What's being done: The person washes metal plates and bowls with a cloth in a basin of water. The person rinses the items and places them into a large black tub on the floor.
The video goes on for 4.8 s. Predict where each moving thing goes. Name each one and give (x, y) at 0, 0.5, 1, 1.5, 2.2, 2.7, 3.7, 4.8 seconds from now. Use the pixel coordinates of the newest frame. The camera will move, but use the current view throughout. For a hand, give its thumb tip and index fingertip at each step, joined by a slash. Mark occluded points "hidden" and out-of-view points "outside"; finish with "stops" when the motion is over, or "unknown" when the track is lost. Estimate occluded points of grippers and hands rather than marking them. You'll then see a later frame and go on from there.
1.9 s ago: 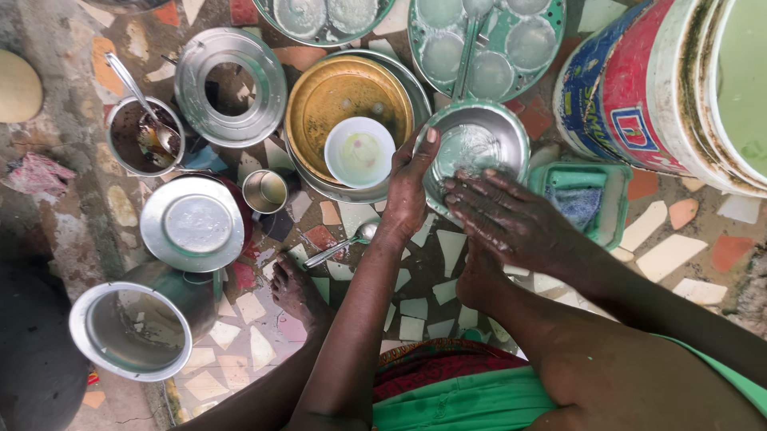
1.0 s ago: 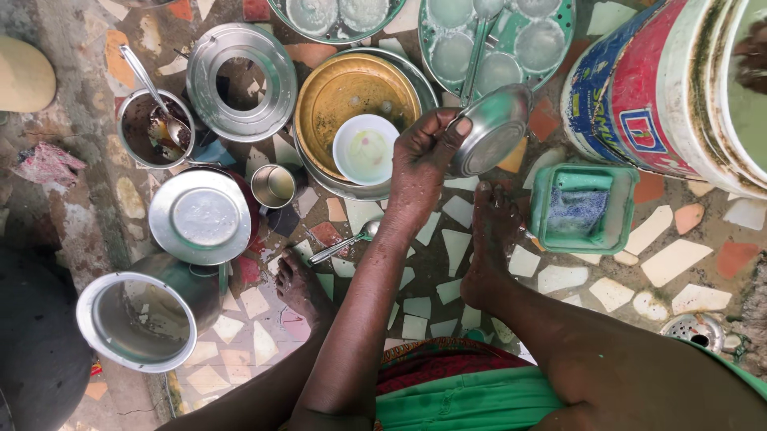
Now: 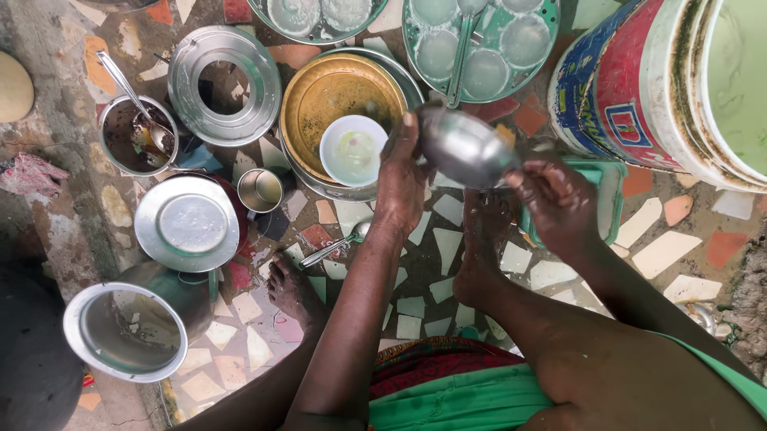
shallow steel bowl: (467, 147) (472, 150) (486, 173) (471, 158) (456, 145) (480, 148) (465, 128) (490, 155)
left hand: (409, 121)/(429, 112) (438, 125)/(439, 98) (452, 138)/(465, 123) (435, 132)/(441, 120) (421, 124)/(422, 110) (435, 131)/(437, 117) (435, 128)/(431, 86) (451, 134)/(456, 127)
right hand: (518, 170)/(521, 159) (468, 263)/(472, 201) (498, 197)/(500, 143) (455, 261)/(449, 199) (454, 230)/(455, 180) (471, 214)/(462, 196) (474, 194)/(480, 181) (459, 237)/(465, 188)

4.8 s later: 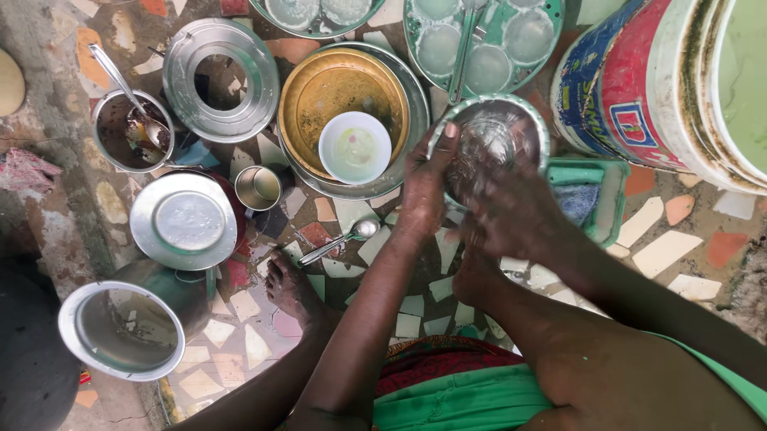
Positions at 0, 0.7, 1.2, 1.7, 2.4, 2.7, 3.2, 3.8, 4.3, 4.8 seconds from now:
shallow steel bowl: (489, 153) (471, 157) (476, 153) (475, 158) (468, 138) (475, 142) (471, 152) (471, 128) (483, 127) (437, 178)
left hand: (450, 133)/(455, 125) (437, 129)/(441, 120) (441, 129)/(445, 133) (445, 135)/(449, 120) (440, 147)/(428, 111) (444, 140)/(439, 114) (424, 122)/(435, 116) (436, 121)/(444, 112) (472, 133)/(473, 106) (420, 183)/(416, 158)
right hand: (458, 237)/(463, 187) (466, 226)/(463, 148) (443, 261)/(435, 190) (457, 227)/(455, 148) (460, 263)/(469, 187) (468, 268)/(478, 202) (477, 201)/(464, 170) (462, 196)/(468, 191) (555, 145)/(523, 119) (495, 189)/(465, 125)

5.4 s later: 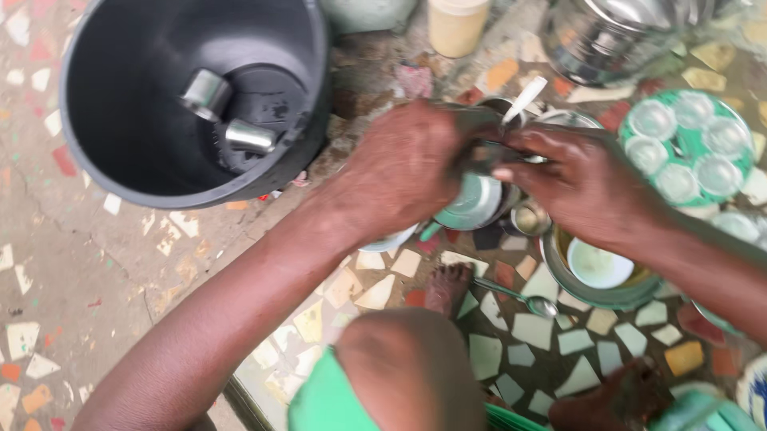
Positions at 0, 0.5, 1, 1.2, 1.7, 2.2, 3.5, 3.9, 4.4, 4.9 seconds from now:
shallow steel bowl: (494, 153) (221, 47) (249, 54) (258, 56) (275, 60) (275, 60) hidden hidden hidden hidden
small steel plate lid: (470, 199) (470, 199) (470, 199) (470, 199) (470, 199) (470, 199) (454, 76) (578, 149) (587, 283) (587, 277)
blue scrubbing cloth: (664, 385) (664, 385) (664, 385) (664, 385) (664, 385) (664, 385) (626, 363) (647, 363) (676, 297) (624, 263)
left hand: (465, 153)/(486, 134) (214, 40)/(177, 4) (273, 47)/(276, 54) (275, 60)/(288, 86) (303, 74)/(289, 68) (448, 128)/(437, 111) (440, 60)/(444, 40) (556, 96)/(575, 91) (616, 232)/(608, 230) (604, 225)/(599, 235)
right hand: (502, 176)/(503, 149) (271, 78)/(271, 77) (289, 64)/(285, 61) (321, 95)/(315, 96) (440, 129)/(433, 126) (703, 286)/(698, 268) (607, 369)/(628, 357) (634, 368)/(649, 371) (645, 317)/(675, 289) (573, 296)/(585, 276)

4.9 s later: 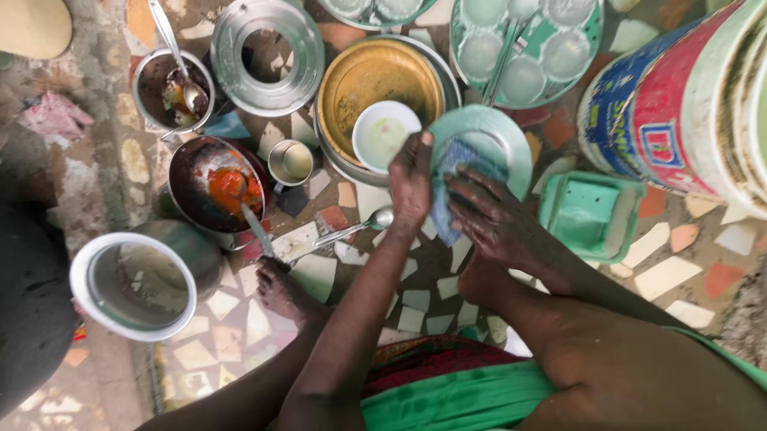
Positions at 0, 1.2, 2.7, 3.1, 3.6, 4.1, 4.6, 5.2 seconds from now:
small steel plate lid: (478, 158) (468, 158) (485, 185) (458, 179) (440, 177) (464, 166) (458, 184) (489, 141)
blue scrubbing cloth: (458, 182) (454, 193) (464, 157) (435, 160) (452, 133) (516, 107) (437, 174) (469, 136)
left hand: (424, 135)/(435, 140) (416, 125)/(426, 132) (481, 166)/(482, 152) (446, 170)/(447, 159) (428, 172)/(410, 171) (443, 170)/(444, 159) (449, 182)/(451, 172) (439, 141)/(423, 141)
right hand: (458, 227)/(449, 203) (458, 215)/(446, 183) (516, 162)/(463, 135) (461, 148)/(449, 139) (472, 140)/(459, 116) (508, 126)/(512, 86) (470, 179)/(451, 158) (466, 171)/(473, 129)

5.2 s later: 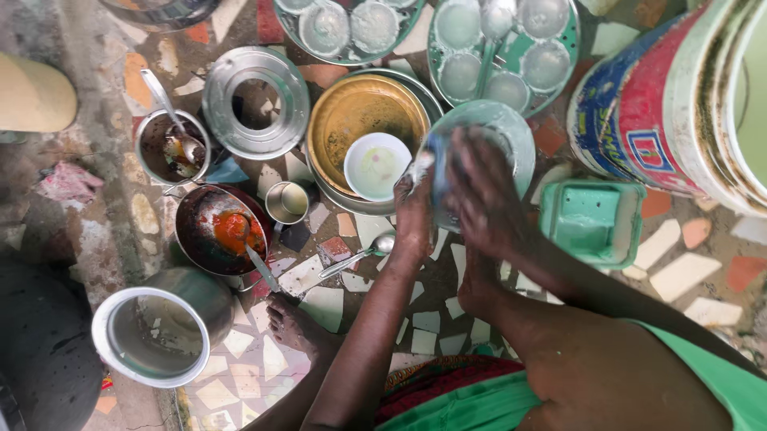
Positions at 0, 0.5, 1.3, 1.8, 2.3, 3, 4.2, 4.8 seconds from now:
small steel plate lid: (482, 156) (454, 167) (450, 176) (455, 177) (434, 168) (441, 169) (427, 175) (440, 176)
blue scrubbing cloth: (446, 168) (441, 188) (440, 164) (436, 181) (414, 214) (418, 212) (444, 161) (427, 206)
left hand: (427, 166)/(415, 164) (403, 166)/(406, 155) (408, 162)/(414, 158) (409, 160)/(413, 152) (390, 158)/(394, 154) (397, 157)/(405, 154) (388, 155)/(393, 160) (392, 153)/(397, 151)
right hand: (450, 199)/(449, 160) (459, 203)/(449, 177) (450, 182)/(442, 154) (441, 193)/(434, 162) (437, 217)/(418, 195) (433, 226)/(421, 191) (451, 190)/(440, 157) (447, 226)/(429, 196)

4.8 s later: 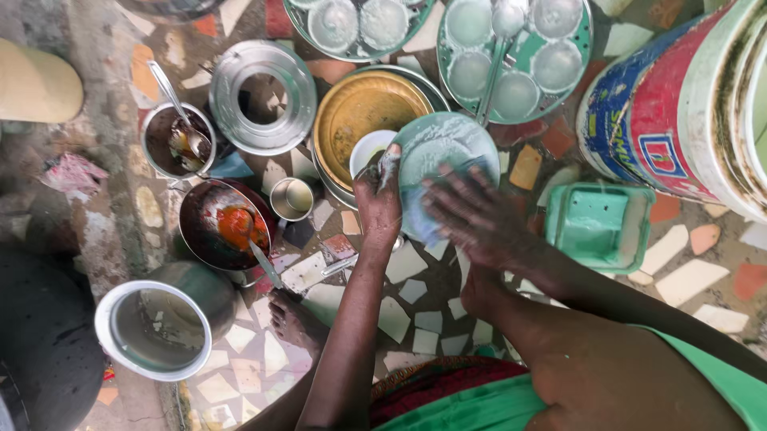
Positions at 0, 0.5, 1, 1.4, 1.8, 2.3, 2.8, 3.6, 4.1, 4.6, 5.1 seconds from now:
small steel plate lid: (442, 172) (451, 185) (442, 193) (448, 195) (455, 196) (459, 184) (455, 191) (438, 164) (448, 166) (440, 165) (433, 172)
blue scrubbing cloth: (429, 204) (472, 123) (435, 147) (446, 156) (457, 162) (490, 133) (471, 153) (457, 173) (455, 153) (428, 205) (461, 160)
left hand: (394, 149)/(399, 147) (426, 180)/(429, 153) (428, 188)/(430, 171) (430, 192)/(437, 171) (438, 195)/(443, 167) (437, 190)/(439, 165) (442, 196)/(451, 169) (402, 154)/(407, 144) (415, 155)/(416, 145) (399, 156)/(401, 144) (399, 159)/(396, 146)
right hand: (448, 224)/(430, 193) (478, 153)/(467, 119) (468, 164)/(450, 148) (480, 163)/(465, 143) (484, 168)/(475, 143) (485, 153)/(480, 120) (480, 162)/(473, 130) (459, 197)/(447, 172) (451, 179)/(441, 152) (448, 221)/(433, 199) (459, 192)/(449, 168)

